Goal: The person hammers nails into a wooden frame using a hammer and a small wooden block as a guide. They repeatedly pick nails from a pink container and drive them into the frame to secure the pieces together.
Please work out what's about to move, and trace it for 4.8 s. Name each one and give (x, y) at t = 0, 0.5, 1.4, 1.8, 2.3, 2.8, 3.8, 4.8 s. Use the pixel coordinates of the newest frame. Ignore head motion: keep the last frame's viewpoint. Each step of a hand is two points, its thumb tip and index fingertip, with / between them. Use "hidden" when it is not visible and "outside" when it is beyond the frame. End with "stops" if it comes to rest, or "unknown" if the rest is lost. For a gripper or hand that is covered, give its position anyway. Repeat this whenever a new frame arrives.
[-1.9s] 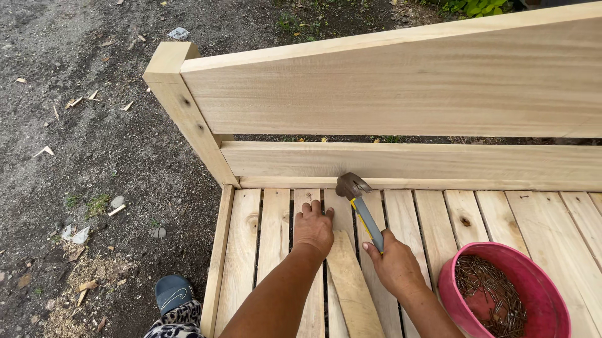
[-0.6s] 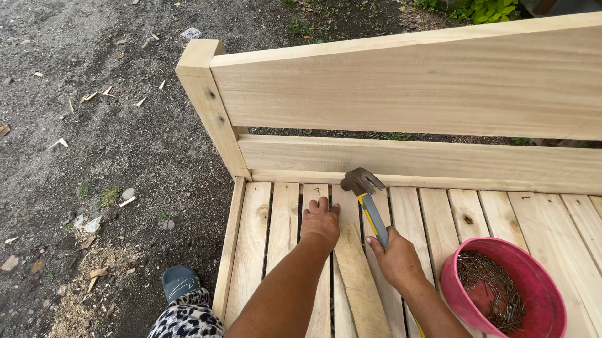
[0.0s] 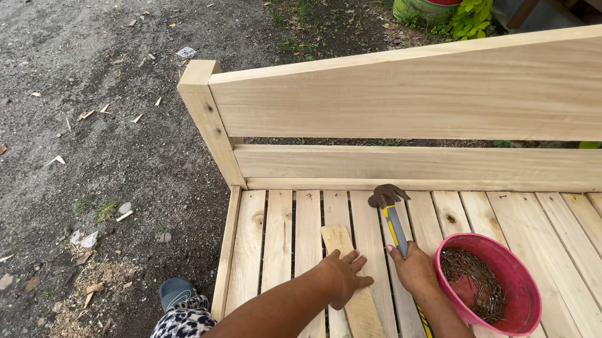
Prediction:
claw hammer with grey and yellow handle: (398, 233) (402, 235) (397, 236) (380, 235) (380, 232) (380, 235) (371, 235) (380, 227)
small wooden block: (352, 284) (389, 276) (357, 210) (343, 208) (322, 203) (294, 246) (297, 244) (293, 237)
left hand: (334, 297)/(371, 280) (368, 282)/(390, 252) (369, 238)/(348, 192) (362, 231)/(352, 185) (306, 179)/(299, 175) (337, 247)/(337, 228) (340, 259)/(340, 233) (342, 256)/(338, 234)
right hand: (389, 247)/(402, 254) (394, 251)/(403, 256) (387, 250)/(399, 258) (373, 250)/(385, 256) (373, 248)/(386, 256) (374, 250)/(387, 257) (371, 263)/(389, 262) (380, 256)/(392, 254)

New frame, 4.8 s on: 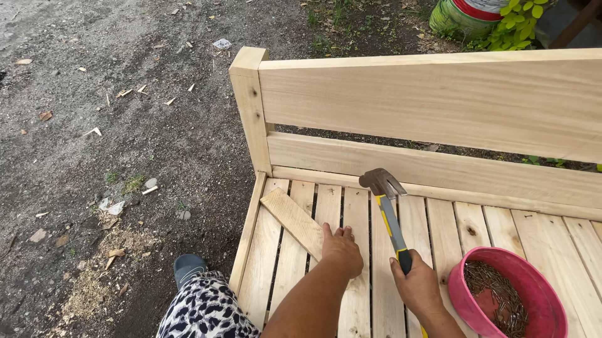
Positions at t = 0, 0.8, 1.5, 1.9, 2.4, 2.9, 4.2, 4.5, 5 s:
claw hammer with grey and yellow handle: (395, 233) (386, 227) (400, 225) (409, 225) (403, 226) (391, 221) (389, 211) (382, 220) (388, 219)
right hand: (391, 261)/(404, 261) (383, 251)/(396, 253) (390, 249)/(404, 258) (398, 249)/(411, 259) (395, 251)/(407, 259) (388, 246)/(401, 255) (383, 233)/(400, 247) (378, 239)/(394, 252) (384, 241)/(401, 254)

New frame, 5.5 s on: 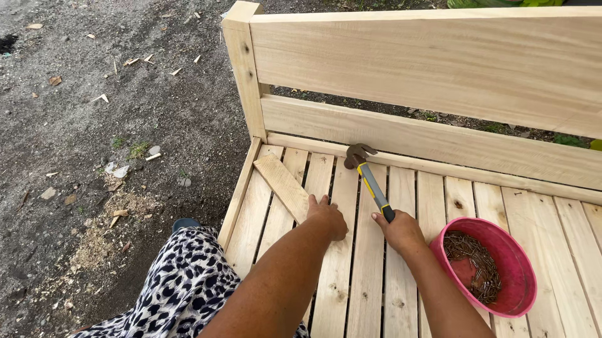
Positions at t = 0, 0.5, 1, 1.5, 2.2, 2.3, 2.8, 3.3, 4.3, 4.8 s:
claw hammer with grey and yellow handle: (376, 192) (377, 193) (373, 192) (375, 193) (376, 194) (376, 195) (370, 190) (378, 193) (368, 241) (359, 245)
left hand: (345, 230)/(339, 216) (349, 229)/(338, 214) (349, 231)/(337, 215) (350, 230)/(338, 215) (350, 228)/(337, 216) (351, 228)/(336, 214) (356, 195)/(343, 178) (347, 182)/(341, 160) (361, 203)/(370, 179) (359, 204)/(371, 182)
right hand: (371, 212)/(386, 228) (372, 211)/(386, 227) (367, 211)/(382, 230) (368, 210)/(383, 229) (372, 213)/(386, 230) (369, 212)/(382, 230) (358, 191)/(369, 208) (365, 189)/(377, 208) (357, 214)/(362, 228) (351, 218)/(350, 230)

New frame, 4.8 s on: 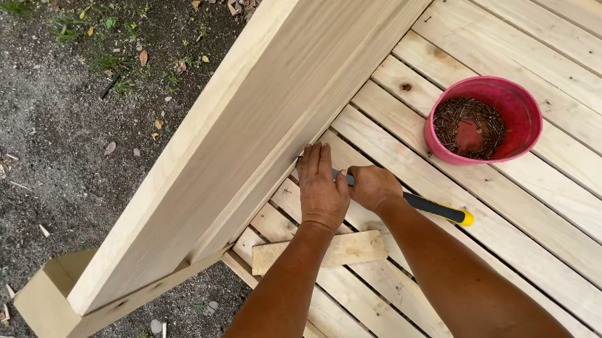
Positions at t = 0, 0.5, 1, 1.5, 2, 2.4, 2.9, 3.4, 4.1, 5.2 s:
claw hammer with grey and yellow handle: (372, 186) (388, 210) (400, 171) (399, 162) (400, 160) (401, 168) (401, 170) (392, 172) (374, 184) (375, 196)
small metal nail: hidden hidden hidden hidden (466, 147) (443, 144) (413, 142) (382, 139) (312, 164) (314, 152)
left hand: (341, 172)/(325, 145) (405, 136)/(408, 103) (444, 158)/(439, 125) (448, 154)/(447, 158) (465, 141)/(465, 140) (463, 152)/(470, 145) (468, 135)/(472, 125) (379, 138)/(389, 130) (317, 166)/(317, 154) (316, 149)/(314, 149)
right hand: (343, 179)/(351, 182) (370, 189)/(376, 176) (393, 166)/(388, 176) (390, 172)/(393, 170) (383, 169)/(391, 178) (381, 173)/(388, 181) (380, 178)/(389, 182) (382, 180)/(392, 176) (362, 194)/(371, 189) (365, 208)/(377, 203)

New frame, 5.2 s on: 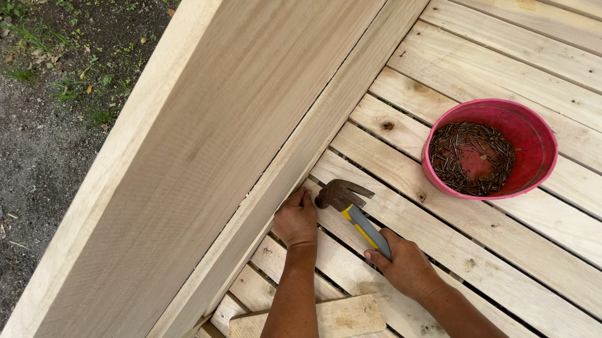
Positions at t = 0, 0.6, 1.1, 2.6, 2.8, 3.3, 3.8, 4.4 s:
claw hammer with grey and yellow handle: (374, 238) (359, 235) (365, 228) (344, 238) (354, 232) (348, 239) (361, 259) (356, 257)
left hand: (307, 191)/(305, 191) (306, 192)/(304, 189) (307, 197)/(301, 188) (315, 218)/(316, 196) (316, 219)/(317, 196) (320, 212)/(318, 195) (319, 221)/(316, 192) (313, 222)/(313, 193)
right hand: (364, 253)/(378, 245) (349, 244)/(365, 236) (350, 238)/(366, 238) (332, 241)/(346, 248) (340, 240)/(353, 250) (334, 245)/(350, 254) (351, 263)/(351, 250) (338, 267)/(354, 269)

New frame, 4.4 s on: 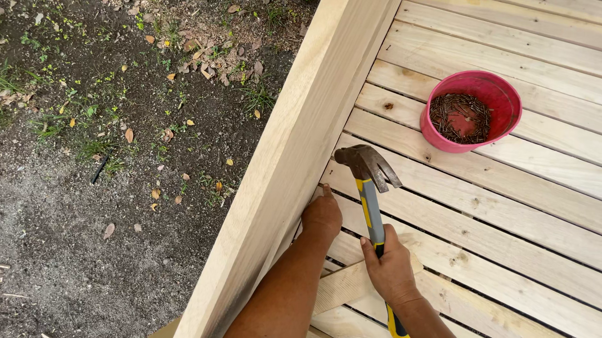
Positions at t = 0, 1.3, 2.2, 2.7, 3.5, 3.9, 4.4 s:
claw hammer with grey and yellow handle: (375, 227) (374, 219) (360, 220) (364, 215) (369, 214) (366, 220) (384, 216)
left hand: (327, 208)/(321, 183) (329, 208)/(322, 185) (334, 205)/(332, 201) (332, 212)/(331, 216) (333, 200)/(329, 192) (346, 204)/(351, 189) (386, 191)/(400, 177)
right hand: (362, 239)/(376, 238) (356, 228)/(368, 229) (350, 227)/(364, 229) (353, 225)/(370, 232) (360, 225)/(377, 234) (362, 230)/(378, 234) (379, 227)/(380, 222)

